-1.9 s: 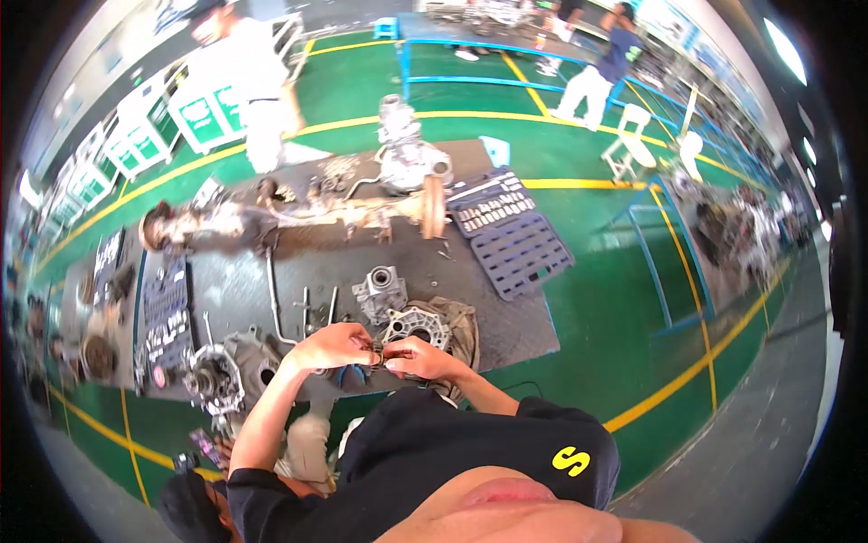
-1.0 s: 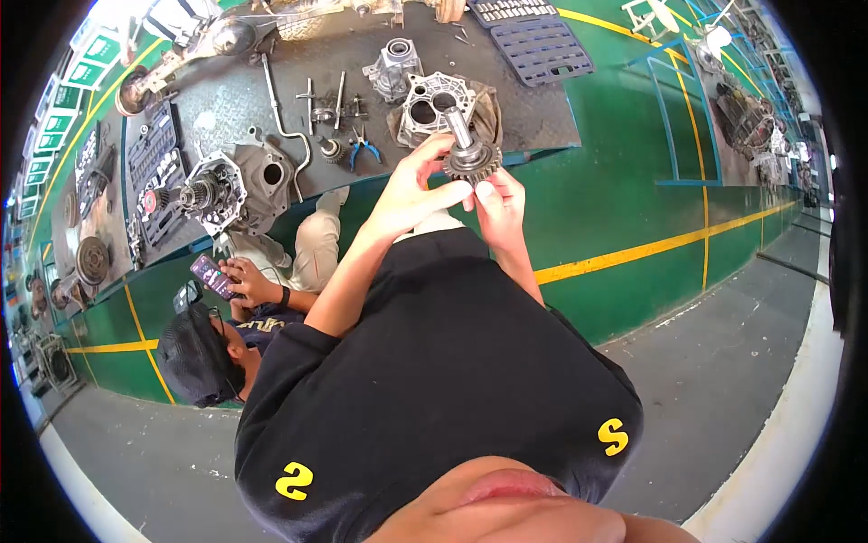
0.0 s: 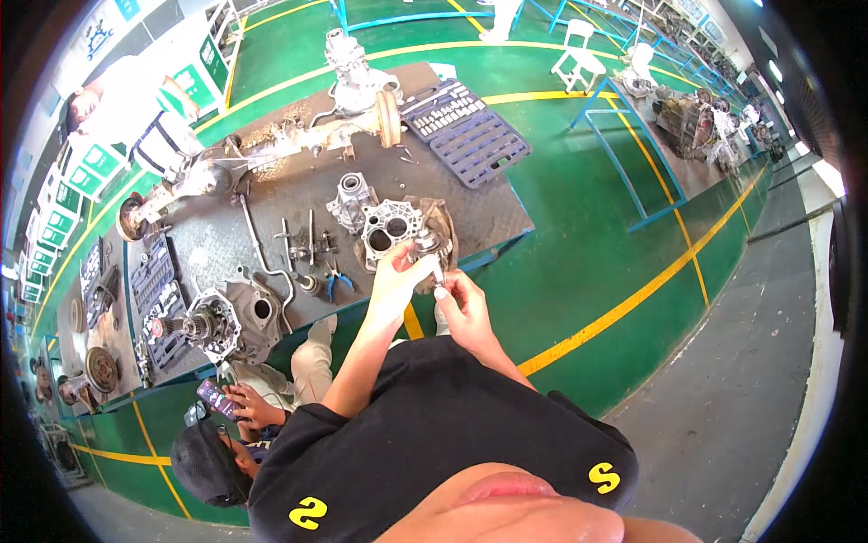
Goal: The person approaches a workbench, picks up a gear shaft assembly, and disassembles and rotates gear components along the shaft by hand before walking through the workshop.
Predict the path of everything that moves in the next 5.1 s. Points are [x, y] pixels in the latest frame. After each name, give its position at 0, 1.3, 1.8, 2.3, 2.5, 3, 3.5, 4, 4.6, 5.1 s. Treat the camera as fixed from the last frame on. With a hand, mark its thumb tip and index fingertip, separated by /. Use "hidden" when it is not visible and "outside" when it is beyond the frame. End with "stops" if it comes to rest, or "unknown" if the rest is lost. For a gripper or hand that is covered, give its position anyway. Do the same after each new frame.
steel gear shaft assembly: [430, 255] [409, 278] [390, 272] [379, 276] [373, 288] [357, 294] [317, 303] [311, 296] [328, 293] [336, 279]
left hand: [432, 260]/[428, 243] [401, 272]/[412, 271] [385, 279]/[391, 271] [372, 279]/[380, 271] [361, 283]/[374, 271] [345, 294]/[350, 287] [311, 310]/[314, 299] [307, 308]/[309, 293] [319, 303]/[325, 282] [342, 298]/[340, 279]
right hand: [436, 289]/[439, 285] [412, 299]/[408, 299] [399, 300]/[388, 299] [387, 305]/[383, 304] [383, 318]/[386, 320] [372, 323]/[376, 324] [343, 326]/[346, 325] [334, 323]/[332, 324] [347, 329]/[345, 328] [358, 316]/[354, 316]

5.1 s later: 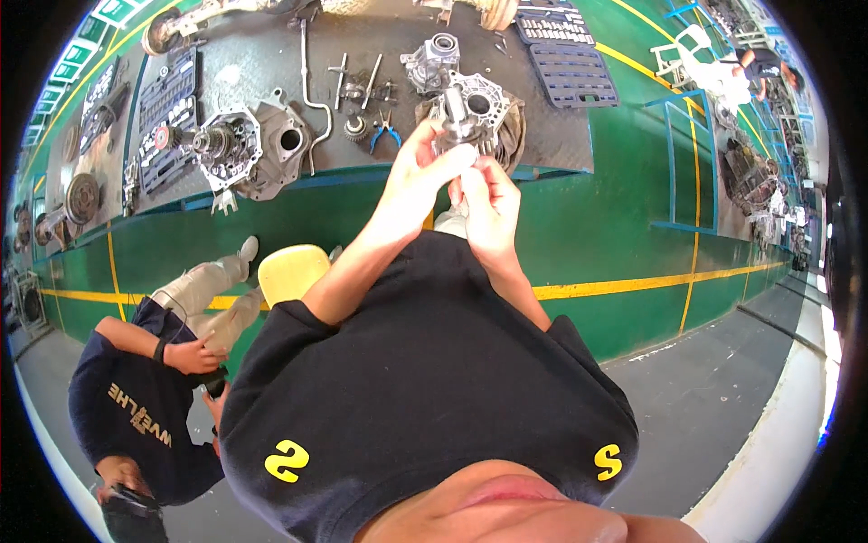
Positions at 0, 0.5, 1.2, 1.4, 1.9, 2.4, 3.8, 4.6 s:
steel gear shaft assembly: [460, 129] [461, 139] [467, 150] [453, 131] [490, 146] [623, 205] [699, 272] [707, 278]
left hand: [466, 153]/[465, 132] [460, 157]/[459, 143] [452, 144]/[469, 138] [439, 135]/[456, 132] [487, 143]/[497, 141] [631, 203]/[630, 198] [703, 280]/[699, 270] [713, 290]/[705, 277]
right hand: [463, 181]/[456, 180] [461, 186]/[454, 189] [471, 187]/[464, 195] [458, 169]/[450, 175] [486, 187]/[485, 187] [608, 248]/[608, 244] [684, 289]/[685, 287] [693, 295]/[695, 292]

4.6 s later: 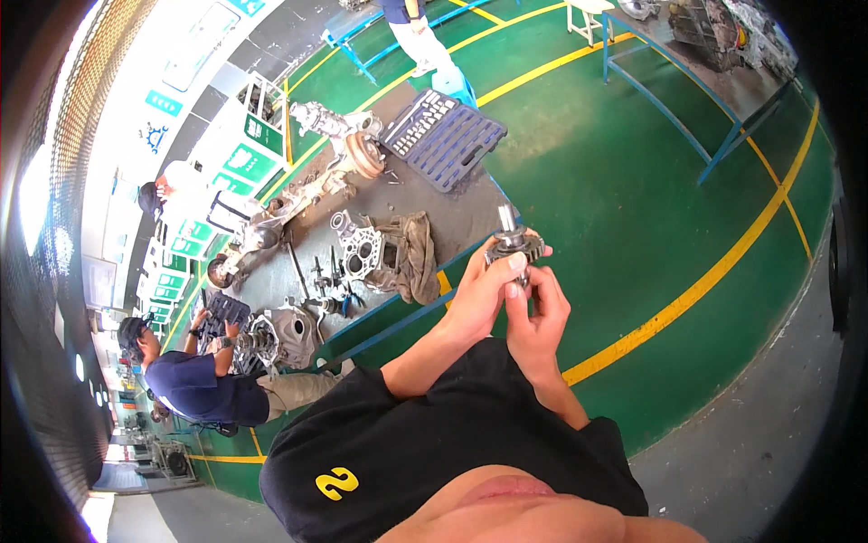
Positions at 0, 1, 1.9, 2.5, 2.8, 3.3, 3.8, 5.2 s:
steel gear shaft assembly: [514, 246] [487, 259] [450, 257] [466, 265] [467, 267] [462, 277] [471, 293] [491, 319]
left hand: [516, 256]/[532, 242] [488, 263]/[505, 248] [443, 254]/[465, 236] [456, 273]/[486, 253] [458, 266]/[480, 252] [451, 290]/[486, 267] [450, 303]/[488, 267] [479, 347]/[455, 279]
right hand: [509, 288]/[519, 279] [490, 292]/[496, 287] [476, 308]/[478, 308] [480, 298]/[479, 296] [475, 310]/[478, 302] [468, 322]/[479, 310] [473, 347]/[481, 336] [480, 363]/[490, 334]

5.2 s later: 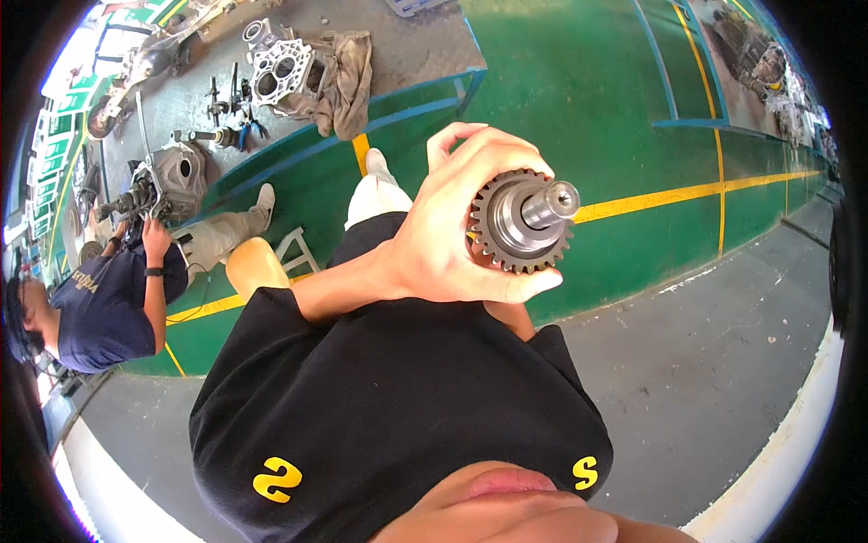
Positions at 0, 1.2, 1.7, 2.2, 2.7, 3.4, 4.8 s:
steel gear shaft assembly: [523, 220] [484, 113] [494, 116] [502, 119] [511, 122] [468, 118] [410, 154]
left hand: [541, 279]/[548, 176] [507, 140]/[506, 99] [507, 137]/[511, 104] [526, 145]/[528, 113] [530, 152]/[534, 114] [476, 139]/[492, 121] [396, 161]/[428, 130]
right hand: [461, 253]/[485, 220] [474, 169]/[481, 162] [483, 166]/[491, 165] [486, 162]/[496, 162] [491, 176]/[501, 174] [468, 171]/[469, 165] [409, 191]/[405, 194]

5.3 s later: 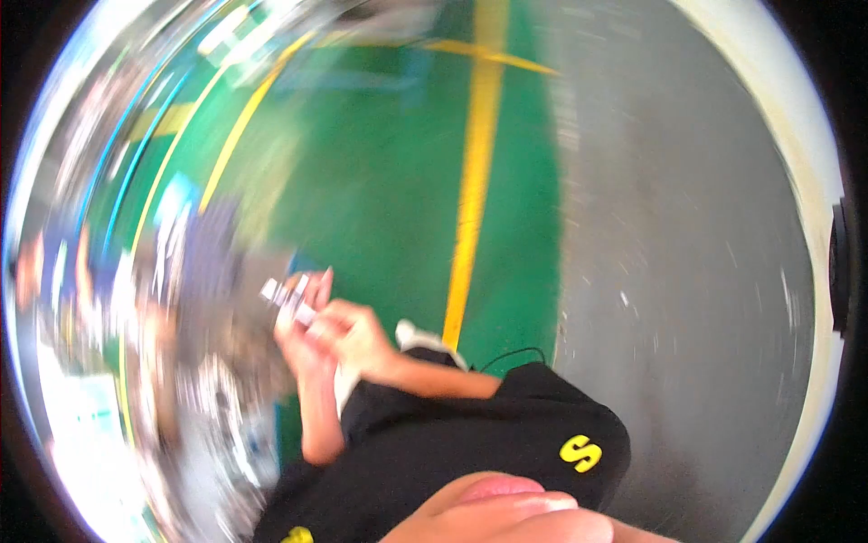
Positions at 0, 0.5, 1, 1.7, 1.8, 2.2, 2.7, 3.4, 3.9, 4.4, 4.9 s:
steel gear shaft assembly: [292, 300] [460, 386] [517, 509] outside outside outside outside outside outside outside outside
left hand: [275, 300]/[290, 283] [458, 394]/[482, 385] [530, 509]/[523, 511] outside outside outside outside outside outside outside outside
right hand: [313, 331]/[313, 330] [446, 406]/[435, 397] [490, 514]/[479, 502] outside outside [422, 537]/[430, 533] outside/[409, 540] [389, 537]/[394, 529] [389, 534]/[392, 525] [389, 531]/[392, 522] [374, 542]/[377, 537]

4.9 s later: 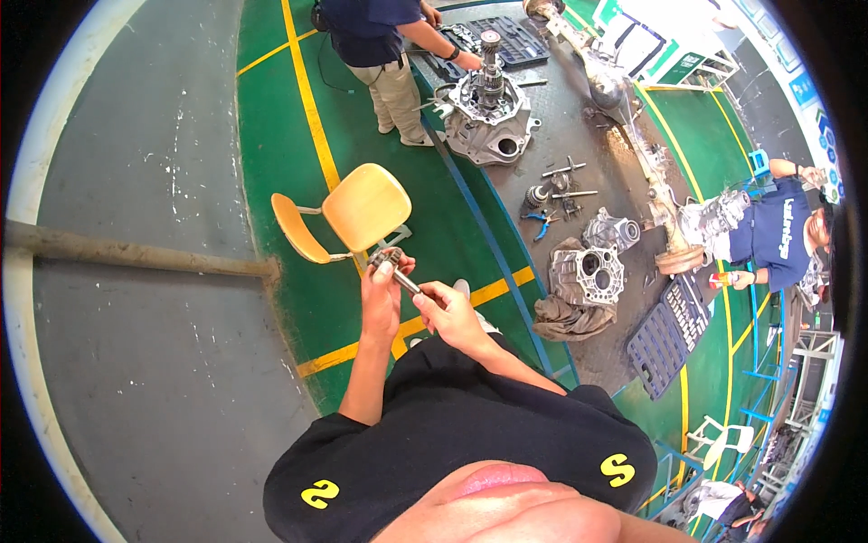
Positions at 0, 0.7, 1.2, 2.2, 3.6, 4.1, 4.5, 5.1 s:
steel gear shaft assembly: [395, 269] [459, 190] [495, 117] outside outside outside outside outside
left hand: [388, 264]/[398, 254] [462, 186]/[464, 178] [501, 114]/[506, 123] outside/[494, 1] outside outside outside outside
right hand: [415, 297]/[412, 295] [480, 215]/[471, 217] [502, 138]/[496, 139] [484, 2]/[481, 7] outside/[499, 2] outside outside outside

